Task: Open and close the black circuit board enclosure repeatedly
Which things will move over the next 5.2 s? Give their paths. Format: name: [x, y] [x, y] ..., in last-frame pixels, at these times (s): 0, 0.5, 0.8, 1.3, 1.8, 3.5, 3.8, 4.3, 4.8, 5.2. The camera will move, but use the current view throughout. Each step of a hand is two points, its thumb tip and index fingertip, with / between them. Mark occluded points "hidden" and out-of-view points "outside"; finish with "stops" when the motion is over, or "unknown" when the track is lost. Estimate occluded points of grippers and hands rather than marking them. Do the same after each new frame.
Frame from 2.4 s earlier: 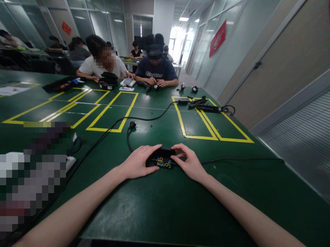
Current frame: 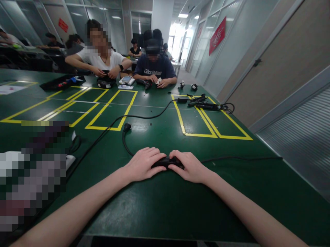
black enclosure lid: [166, 161] [166, 161] [166, 161] [187, 138] [231, 127] [234, 132] [232, 134] [229, 134] [220, 134] [164, 160]
black enclosure base: [166, 166] [166, 165] [166, 165] [186, 142] [229, 131] [228, 137] [227, 137] [227, 137] [216, 136] [167, 174]
circuit board with power cord: hidden hidden hidden hidden hidden [227, 134] [228, 134] [240, 133] [224, 135] [169, 167]
left hand: [166, 168]/[165, 158] [166, 168]/[160, 162] [165, 166]/[160, 161] [156, 150]/[160, 144] [157, 157]/[159, 158] [157, 159]/[159, 160] [157, 158]/[158, 160] [157, 158]/[159, 161] [158, 159]/[159, 161] [163, 168]/[165, 156]
right hand: [169, 166]/[168, 162] [167, 167]/[166, 163] [166, 170]/[164, 161] [189, 142]/[185, 134] [227, 129]/[229, 126] [238, 131]/[238, 132] [232, 130]/[237, 132] [233, 132]/[241, 127] [215, 135]/[220, 133] [169, 175]/[162, 163]

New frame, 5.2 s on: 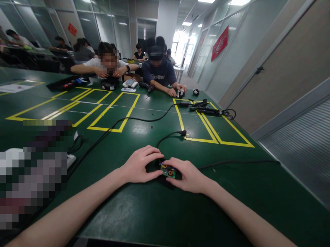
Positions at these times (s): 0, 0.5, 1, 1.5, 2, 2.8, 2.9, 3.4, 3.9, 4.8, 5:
black enclosure lid: [164, 163] [163, 166] [162, 156] [162, 155] [161, 152] stops
circuit board with power cord: [169, 171] [165, 172] [164, 170] [164, 167] [163, 163] [164, 162] [163, 162] [163, 161] [163, 160] [166, 169] [164, 172]
left hand: [163, 172]/[164, 160] [163, 184]/[166, 163] [154, 169]/[157, 163] [155, 166]/[159, 162] [154, 161]/[159, 156] [155, 161]/[155, 160] [155, 161]/[154, 161] [156, 165]/[157, 152] [156, 163]/[158, 153] [153, 167]/[149, 170] [152, 169]/[148, 172]
right hand: [168, 179]/[161, 166] [164, 177]/[159, 169] [164, 177]/[160, 161] [165, 171]/[162, 162] [164, 168]/[163, 156] [172, 166]/[173, 166] [174, 163]/[173, 162] [171, 163]/[167, 155] [170, 164]/[167, 156] [176, 161]/[182, 173] [173, 163]/[181, 174]

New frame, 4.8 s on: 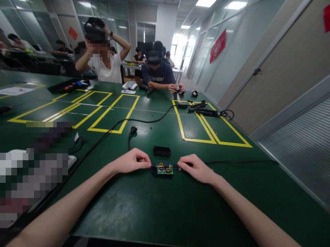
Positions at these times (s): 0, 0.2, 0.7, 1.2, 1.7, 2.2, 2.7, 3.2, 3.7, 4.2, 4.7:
black enclosure lid: [162, 151] [162, 151] [162, 151] [162, 151] [162, 151] [162, 151] [162, 151] [162, 156] [163, 155] [163, 156] [162, 159]
left hand: [153, 167]/[149, 170] [151, 170]/[148, 173] [148, 165]/[146, 168] [149, 167]/[148, 170] [153, 164]/[148, 169] [154, 164]/[149, 167] [152, 163]/[158, 154] [154, 164]/[158, 163] [153, 164]/[158, 162] [154, 164]/[157, 162] [153, 165]/[153, 169]
right hand: [175, 162]/[182, 173] [173, 164]/[180, 175] [172, 164]/[171, 169] [172, 167]/[173, 174] [171, 164]/[176, 172] [171, 164]/[172, 168] [171, 162]/[166, 151] [170, 161]/[166, 161] [169, 160]/[170, 164] [170, 162]/[167, 151] [170, 162]/[169, 161]

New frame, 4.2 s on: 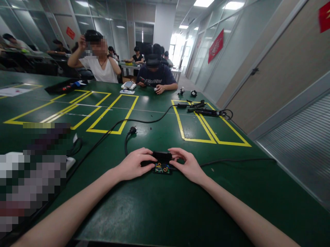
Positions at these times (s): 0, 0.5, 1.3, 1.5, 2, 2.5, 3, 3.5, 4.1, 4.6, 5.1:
black enclosure lid: [162, 156] [162, 160] [162, 166] [162, 165] [164, 168] [164, 170] [162, 168] [162, 166] [163, 167] [168, 164] [218, 130]
black enclosure base: [162, 171] [162, 171] [162, 172] [162, 170] [165, 173] [164, 175] [162, 173] [162, 172] [163, 171] [168, 169] [216, 134]
left hand: [153, 165]/[157, 163] [153, 166]/[153, 169] [155, 174]/[157, 165] [156, 173]/[155, 165] [162, 176]/[155, 171] [165, 178]/[159, 170] [167, 176]/[160, 168] [165, 178]/[158, 168] [166, 172]/[156, 171] [165, 169]/[164, 160] [163, 176]/[164, 177]
right hand: [170, 162]/[166, 151] [170, 163]/[169, 161] [169, 176]/[164, 168] [167, 173]/[160, 161] [164, 176]/[163, 169] [166, 176]/[162, 170] [169, 174]/[163, 166] [167, 173]/[163, 166] [166, 171]/[163, 168] [170, 172]/[162, 159] [216, 131]/[219, 127]

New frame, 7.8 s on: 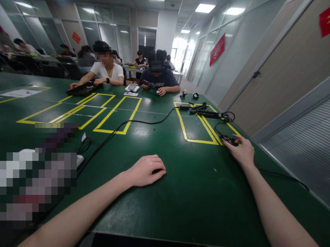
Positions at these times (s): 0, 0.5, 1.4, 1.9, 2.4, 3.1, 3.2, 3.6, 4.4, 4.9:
black enclosure lid: [228, 139] [223, 140] [197, 147] [179, 152] [168, 167] [167, 162] [167, 161] [168, 157] stops
black enclosure base: [225, 141] [220, 142] [197, 149] [176, 156] [171, 178] [172, 179] [171, 179] [170, 176] stops
circuit board with power cord: [233, 141] [224, 140] [200, 148] [184, 153] [168, 173] [168, 172] [168, 173] [168, 169] [167, 165] [167, 164]
left hand: [166, 172]/[165, 175] [165, 172]/[165, 175] [165, 172]/[165, 175] [165, 172]/[169, 167] [164, 181]/[169, 166] [169, 189]/[169, 167] [168, 186]/[170, 167] [166, 187]/[170, 163] [158, 164]/[161, 162] [156, 161]/[158, 162]
right hand: [224, 140]/[230, 137] [221, 143]/[222, 142] unknown

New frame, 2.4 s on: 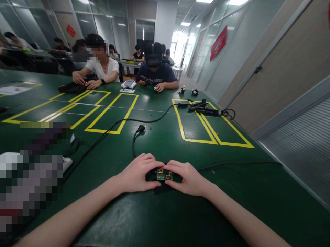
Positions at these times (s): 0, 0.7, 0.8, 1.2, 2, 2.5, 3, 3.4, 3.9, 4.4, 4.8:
black enclosure lid: [163, 169] [163, 164] [163, 163] [164, 158] stops
black enclosure base: [163, 188] [163, 190] [163, 190] [161, 186] [161, 186] [161, 186] [161, 186] [163, 180] [163, 175] [161, 177] [161, 174]
circuit board with power cord: [164, 176] [164, 174] [164, 176] [164, 171] [163, 166] [163, 165] [165, 173] [164, 177] [164, 171] [165, 172] [164, 169]
left hand: [160, 184]/[165, 167] [165, 192]/[165, 169] [164, 189]/[166, 168] [161, 190]/[166, 165] [153, 165]/[157, 164] [152, 163]/[153, 163] [150, 169]/[152, 170] [149, 175]/[150, 175] [151, 170]/[154, 171] stops
right hand: [166, 182]/[161, 172] [165, 179]/[159, 171] [164, 180]/[160, 173] [165, 175]/[160, 168] [166, 170]/[163, 164] [175, 166]/[179, 169] [178, 165]/[182, 176] [174, 171]/[178, 178] [174, 167]/[172, 170] [172, 171]/[173, 174] [171, 168]/[174, 170]

